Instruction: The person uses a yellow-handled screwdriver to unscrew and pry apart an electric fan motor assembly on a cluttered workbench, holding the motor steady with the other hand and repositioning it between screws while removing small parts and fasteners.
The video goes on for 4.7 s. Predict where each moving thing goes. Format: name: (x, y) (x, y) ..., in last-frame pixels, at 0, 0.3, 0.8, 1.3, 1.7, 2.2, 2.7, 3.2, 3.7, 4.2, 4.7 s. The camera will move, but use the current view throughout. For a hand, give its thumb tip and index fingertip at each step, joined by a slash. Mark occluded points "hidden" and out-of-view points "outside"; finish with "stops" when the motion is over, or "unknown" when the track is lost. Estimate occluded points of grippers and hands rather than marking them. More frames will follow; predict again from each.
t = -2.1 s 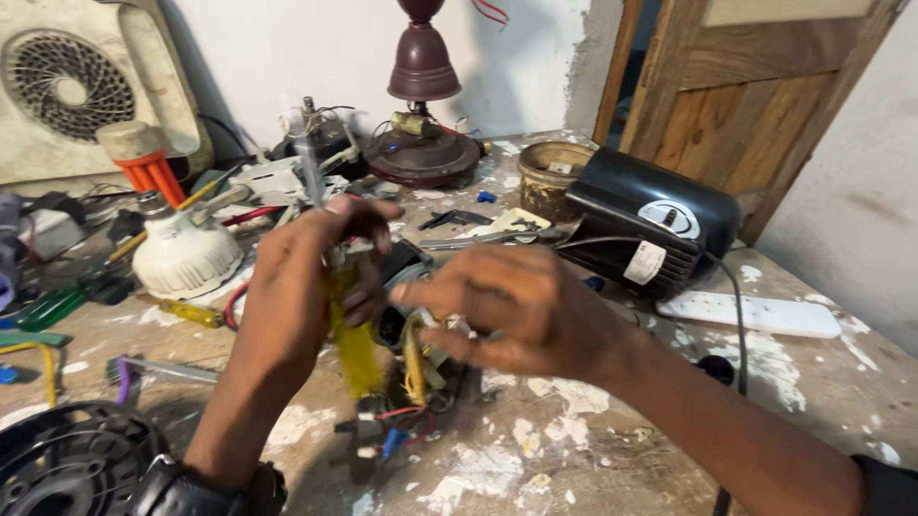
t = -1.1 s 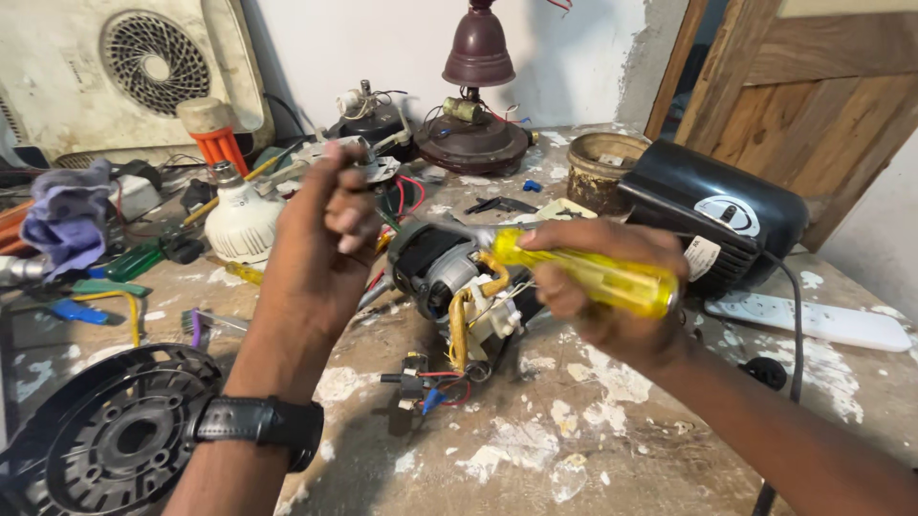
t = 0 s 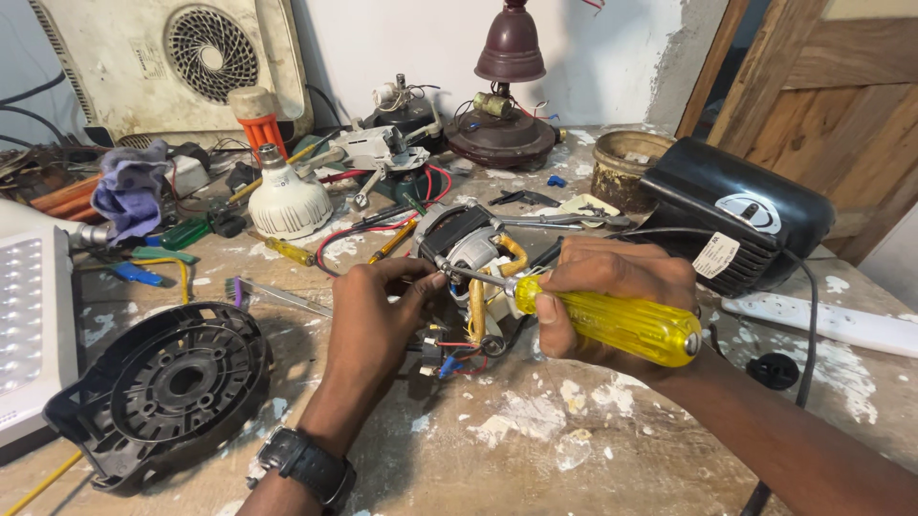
yellow-handled screwdriver: (574, 308) (574, 309) (569, 325) (528, 374) (551, 375) (530, 376) (537, 364) (545, 390) (551, 405) (538, 401) (517, 399)
left hand: (438, 281)/(434, 274) (438, 281)/(433, 267) (437, 285)/(429, 275) (423, 282)/(423, 305) (500, 338)/(534, 369) (483, 334)/(505, 344) (497, 328)/(512, 335) (535, 338)/(555, 357) (535, 341)/(532, 401) (522, 346)/(534, 358) (497, 349)/(533, 355)
right hand: (540, 294)/(553, 281) (542, 293)/(551, 284) (525, 328)/(547, 308) (508, 418)/(512, 381) (537, 408)/(537, 362) (512, 508)/(510, 367) (569, 431)/(546, 356) (552, 449)/(561, 365) (576, 422)/(561, 412) (541, 427)/(552, 411) (514, 454)/(556, 409)

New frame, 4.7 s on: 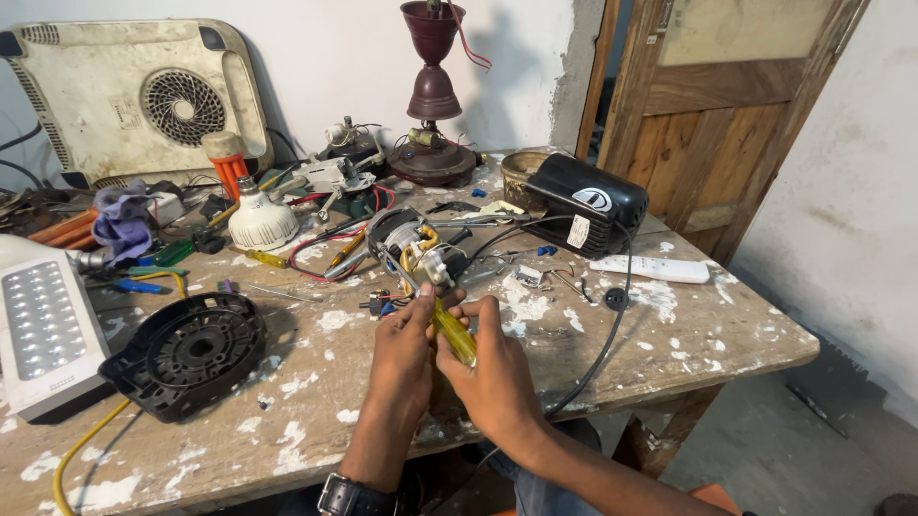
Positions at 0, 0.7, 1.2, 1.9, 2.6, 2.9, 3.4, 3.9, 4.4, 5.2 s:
yellow-handled screwdriver: (442, 317) (437, 314) (431, 304) (429, 307) (415, 305) (415, 307) (410, 307) (405, 307) (400, 298) (402, 289)
left hand: (427, 288)/(454, 295) (416, 289)/(436, 297) (415, 286)/(436, 299) (405, 286)/(426, 304) (343, 255)/(347, 276) (373, 239)/(370, 216) (365, 238)/(369, 211) stops
right hand: (440, 345)/(464, 315) (427, 334)/(452, 309) (436, 340)/(424, 312) (432, 338)/(429, 306) (412, 331)/(432, 290) (409, 324)/(424, 310) (407, 326)/(408, 326) (416, 332)/(421, 309) (403, 313)/(403, 284) (407, 294)/(409, 288)

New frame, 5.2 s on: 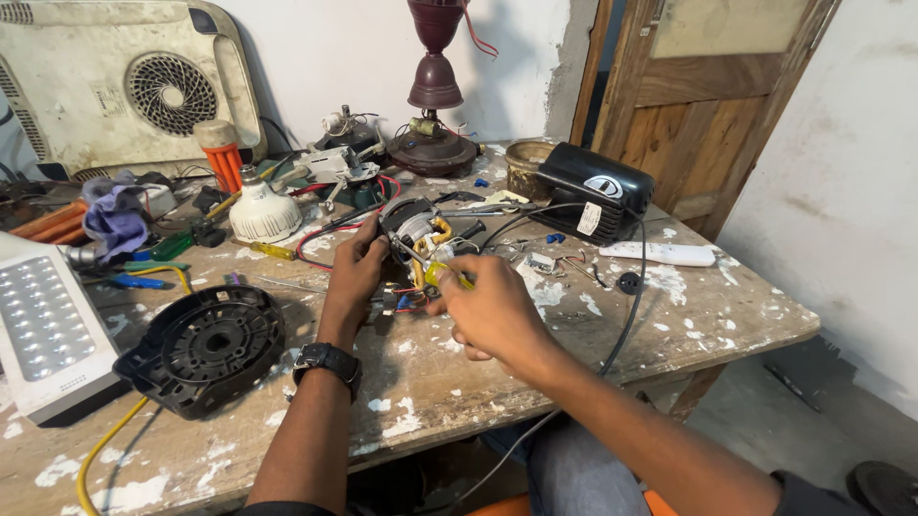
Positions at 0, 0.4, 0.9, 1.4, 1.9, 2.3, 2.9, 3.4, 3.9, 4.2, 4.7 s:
yellow-handled screwdriver: (436, 275) (439, 273) (443, 272) (446, 283) (443, 290) (452, 295) (447, 291) (452, 284) (455, 281) (454, 278) (438, 269)
left hand: (391, 226)/(386, 199) (390, 227)/(387, 202) (396, 229)/(385, 208) (400, 225)/(378, 204) (403, 251)/(411, 235) (404, 253)/(411, 233) (421, 247)/(384, 192) (414, 250)/(387, 208) (413, 252)/(382, 213) stops
right hand: (444, 279)/(441, 274) (439, 282)/(446, 274) (479, 307)/(451, 271) (455, 303)/(452, 281) (449, 312)/(448, 285) (466, 297)/(463, 308) (457, 289)/(438, 311) (453, 287)/(450, 308) (450, 292)/(464, 297) (463, 299)/(476, 305) (479, 294)/(470, 272)

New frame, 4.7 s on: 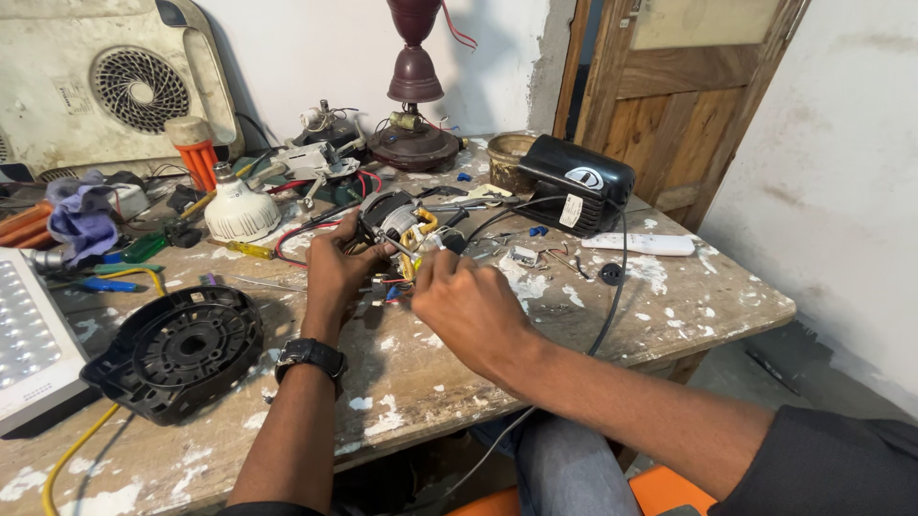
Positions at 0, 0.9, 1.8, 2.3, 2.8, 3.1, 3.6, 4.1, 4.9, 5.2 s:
yellow-handled screwdriver: (419, 264) (434, 278) (430, 277) (433, 271) (430, 271) (434, 267) (430, 261) (440, 275) (439, 283) (441, 286)
left hand: (397, 244)/(358, 205) (396, 246)/(364, 203) (395, 244)/(374, 228) (398, 239)/(365, 215) (398, 243)/(372, 206) (399, 243)/(363, 212) (400, 245)/(365, 213) (400, 245)/(363, 205) (396, 245)/(363, 208) (395, 249)/(361, 216)
right hand: (460, 287)/(451, 265) (443, 265)/(420, 293) (429, 287)/(432, 303) (473, 280)/(456, 248) (443, 298)/(443, 281) (441, 288)/(437, 272) (430, 268)/(441, 269) (441, 286)/(447, 263) (443, 289)/(439, 296) (439, 291)/(455, 278)

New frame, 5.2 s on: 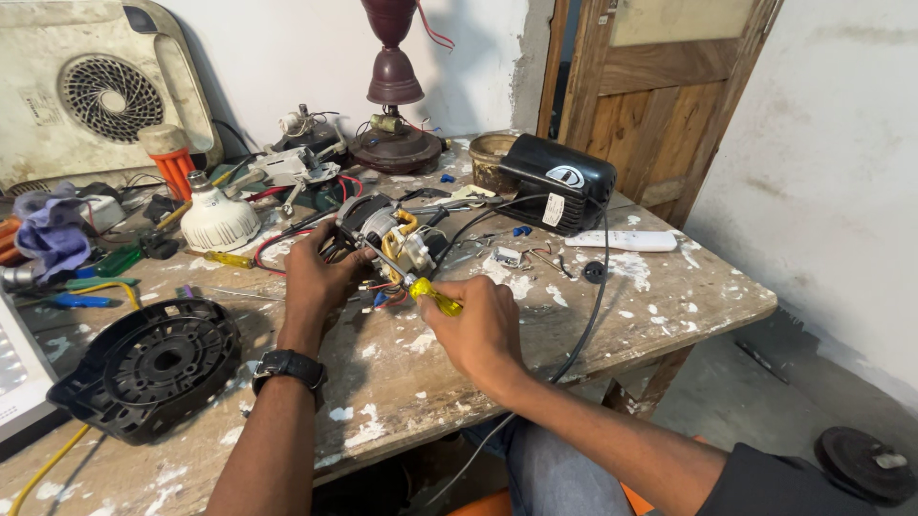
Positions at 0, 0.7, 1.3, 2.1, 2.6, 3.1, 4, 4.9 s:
yellow-handled screwdriver: (422, 290) (427, 263) (412, 283) (409, 270) (412, 281) (408, 275) (419, 284) (431, 287)
right hand: (420, 295)/(436, 281) (456, 279)/(428, 255) (442, 312)/(398, 296) (417, 283)/(408, 296) (417, 309)/(414, 285) (451, 298)/(417, 263) (417, 296)/(436, 255) (434, 295)/(428, 316)

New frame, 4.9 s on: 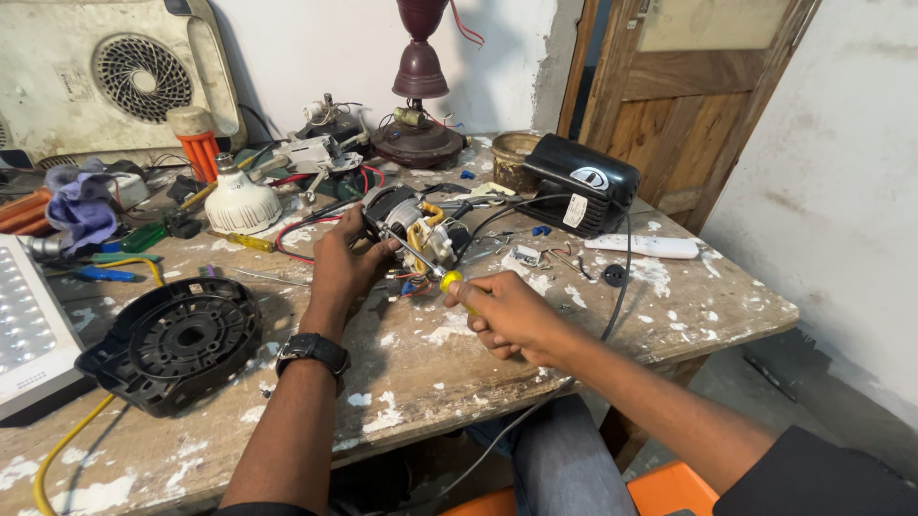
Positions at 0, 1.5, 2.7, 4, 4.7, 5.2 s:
yellow-handled screwdriver: (450, 281) (449, 256) (463, 253) (450, 260) (449, 264) (452, 253)
right hand: (454, 289)/(446, 310) (488, 271)/(477, 242) (480, 261)/(470, 248) (461, 257)/(449, 282) (444, 270)/(451, 260) (457, 259)/(457, 273)

